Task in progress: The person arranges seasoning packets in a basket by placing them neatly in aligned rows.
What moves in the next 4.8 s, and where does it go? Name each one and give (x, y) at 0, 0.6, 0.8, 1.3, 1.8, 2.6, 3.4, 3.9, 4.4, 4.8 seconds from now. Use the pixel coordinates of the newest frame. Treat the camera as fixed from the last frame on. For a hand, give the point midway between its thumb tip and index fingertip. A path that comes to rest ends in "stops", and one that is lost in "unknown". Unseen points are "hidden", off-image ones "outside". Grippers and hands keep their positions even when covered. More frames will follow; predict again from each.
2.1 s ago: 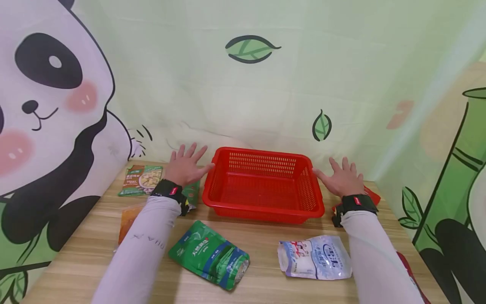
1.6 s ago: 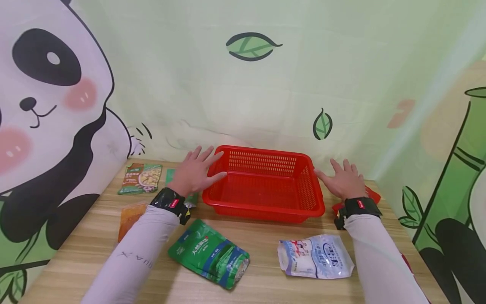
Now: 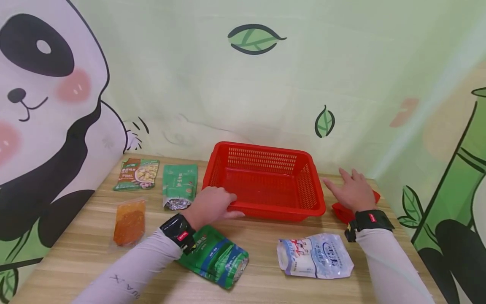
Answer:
red dried chili pouch: (357, 204) (357, 204) (357, 204) (350, 199) (351, 198) (352, 196) (353, 195) (356, 187) (350, 178) (343, 171)
right hand: (324, 174) (343, 197) (342, 197) (342, 197) (340, 198) (339, 199) (339, 201) (343, 195) (339, 190) (333, 185)

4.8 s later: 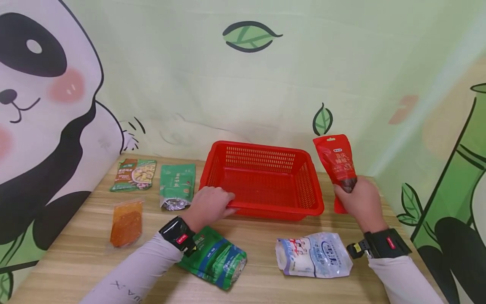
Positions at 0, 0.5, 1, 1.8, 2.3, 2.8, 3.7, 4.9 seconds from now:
red dried chili pouch: (340, 171) (318, 169) (301, 173) (284, 176) (278, 176) (269, 176) (260, 177) (269, 201)
left hand: (231, 204) (231, 203) (231, 205) (240, 202) (261, 187) (269, 179) (265, 176) (270, 195)
right hand: (332, 184) (314, 184) (302, 188) (286, 190) (281, 191) (273, 190) (264, 194) (270, 183)

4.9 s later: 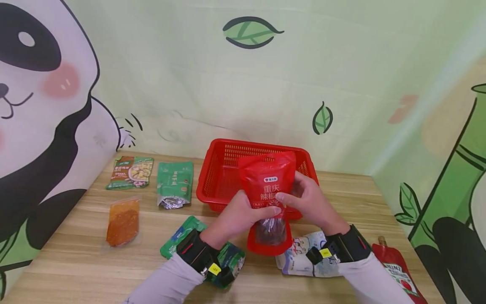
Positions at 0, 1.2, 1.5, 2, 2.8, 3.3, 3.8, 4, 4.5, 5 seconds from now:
red dried chili pouch: (268, 201) (270, 205) (270, 206) (275, 192) (296, 162) (300, 159) (301, 158) (302, 157) (301, 157) (297, 160)
left hand: (270, 194) (270, 199) (269, 200) (258, 204) (234, 204) stops
right hand: (270, 183) (261, 187) (262, 187) (268, 172) (296, 141) (300, 140) (299, 143) (300, 143) (297, 145) (293, 149)

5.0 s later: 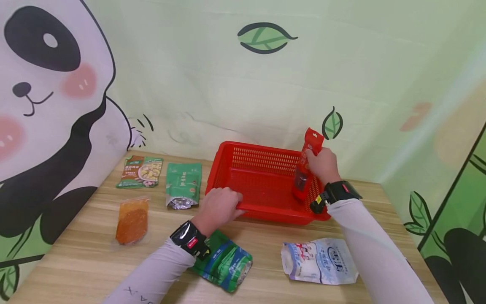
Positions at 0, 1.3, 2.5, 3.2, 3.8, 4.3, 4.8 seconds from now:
right hand: (301, 153) (297, 166) (298, 167) (299, 167) (304, 153) (283, 188) (272, 223)

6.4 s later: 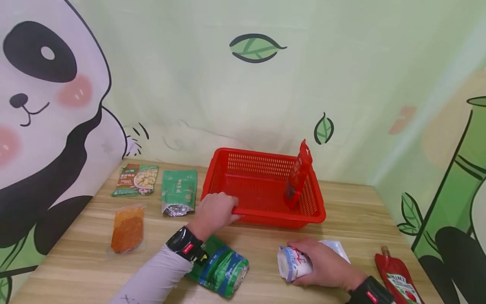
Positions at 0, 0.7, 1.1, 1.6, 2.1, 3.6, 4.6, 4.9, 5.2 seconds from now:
white and blue salt pouch: (313, 261) (314, 259) (313, 252) (306, 254) (301, 254) (270, 207) (285, 216) (285, 215) (290, 205)
left hand: (235, 210) (241, 207) (264, 232) (277, 247) (276, 248) (250, 212) (262, 227) (262, 230) (249, 214)
right hand: (282, 253) (282, 253) (278, 247) (270, 254) (263, 259) (283, 215) (277, 203) (275, 200) (281, 193)

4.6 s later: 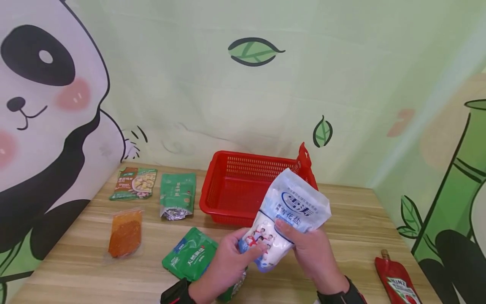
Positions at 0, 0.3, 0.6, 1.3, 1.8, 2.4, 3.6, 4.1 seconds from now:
white and blue salt pouch: (284, 220) (284, 218) (289, 208) (291, 199) (287, 198) (283, 179) (277, 174) (274, 175)
left hand: (262, 230) (261, 234) (248, 217) (241, 217) (237, 213) stops
right hand: (276, 206) (274, 204) (280, 196) (283, 188) (280, 185) (277, 169) (272, 166) (270, 166)

